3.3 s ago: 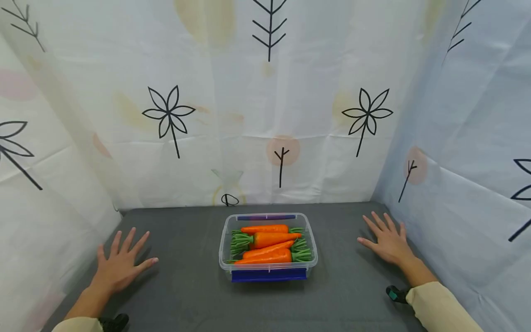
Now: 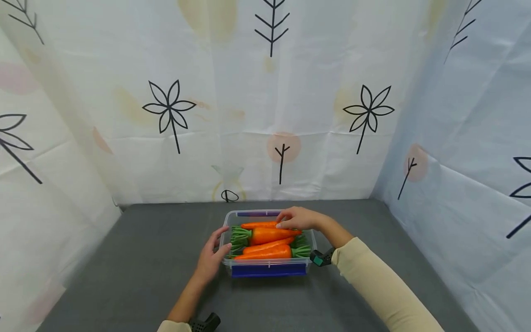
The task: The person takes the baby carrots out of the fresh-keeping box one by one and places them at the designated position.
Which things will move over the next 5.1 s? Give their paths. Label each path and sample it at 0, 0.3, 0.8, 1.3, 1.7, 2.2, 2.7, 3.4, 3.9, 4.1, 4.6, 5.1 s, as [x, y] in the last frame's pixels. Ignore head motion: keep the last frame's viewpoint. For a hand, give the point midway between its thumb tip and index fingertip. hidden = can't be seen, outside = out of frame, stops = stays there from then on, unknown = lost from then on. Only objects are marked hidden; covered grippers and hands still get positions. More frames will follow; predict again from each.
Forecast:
orange carrot with green top: [268, 236] [268, 236] [267, 235] [271, 228] [281, 219] [300, 205] [318, 210] [321, 220] stops
right hand: [274, 227] [270, 229] [265, 235] [271, 229] [280, 220] [302, 206] [320, 212] [323, 221] [322, 220] [323, 220] [323, 222] [320, 211]

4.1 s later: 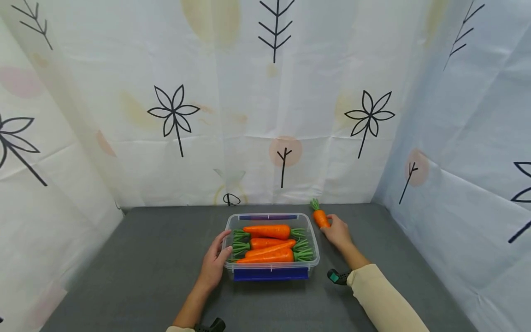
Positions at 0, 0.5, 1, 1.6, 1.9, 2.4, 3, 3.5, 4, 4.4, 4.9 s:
orange carrot with green top: [275, 231] [275, 231] [275, 231] [275, 231] [275, 231] [275, 231] [275, 233] [274, 232] [276, 208] [295, 195] [320, 197]
right hand: [325, 224] [324, 226] [321, 214] [296, 200] [280, 206] [271, 226] [272, 234] [274, 232] [277, 211] [296, 199] [321, 200]

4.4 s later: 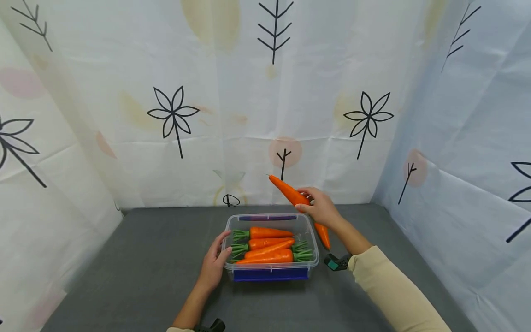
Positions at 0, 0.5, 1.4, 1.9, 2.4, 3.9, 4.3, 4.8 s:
orange carrot with green top: [295, 196] [320, 198] [335, 222] [334, 224] stops
right hand: [295, 200] [321, 201] [336, 225] [336, 227] [337, 225] [275, 221] [267, 238] [263, 249]

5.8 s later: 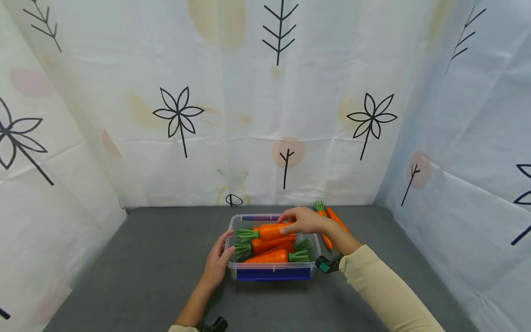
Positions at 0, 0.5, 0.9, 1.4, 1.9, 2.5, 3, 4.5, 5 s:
orange carrot with green top: [274, 231] [297, 213] [318, 208] [338, 209] [348, 217] [348, 221] [349, 223] [352, 228] [352, 228]
right hand: [278, 230] [302, 214] [323, 212] [344, 215] [356, 224] [355, 229] [356, 230] [302, 213] [279, 234]

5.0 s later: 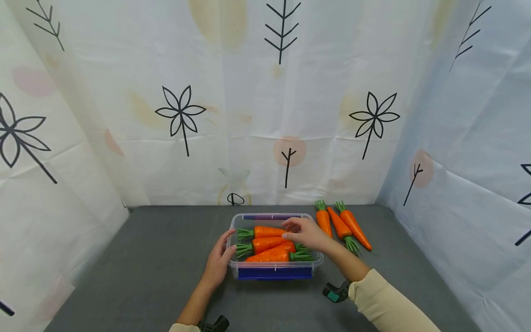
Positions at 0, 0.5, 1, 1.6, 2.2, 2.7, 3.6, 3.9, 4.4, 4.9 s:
orange carrot with green top: [275, 256] [275, 256] [274, 257] [280, 242] [295, 215] [313, 205] [348, 205] [360, 209] [367, 221] [368, 227]
right hand: [281, 233] [274, 253] [273, 257] [283, 239] [299, 216] [318, 209] [352, 208] [363, 211] [372, 223] [371, 229]

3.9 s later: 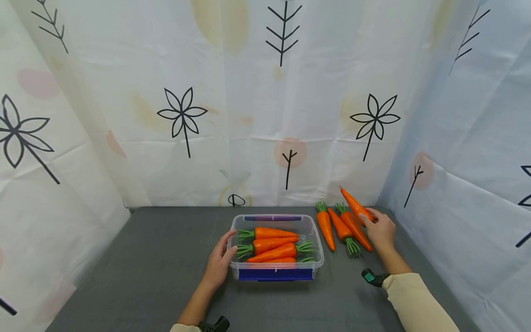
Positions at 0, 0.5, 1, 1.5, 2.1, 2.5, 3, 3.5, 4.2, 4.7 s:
orange carrot with green top: [360, 210] [368, 222] [368, 229] stops
right hand: [363, 212] [372, 225] [372, 231] [374, 231] [372, 229] [363, 218] [340, 218] [321, 225] [313, 230] [313, 231]

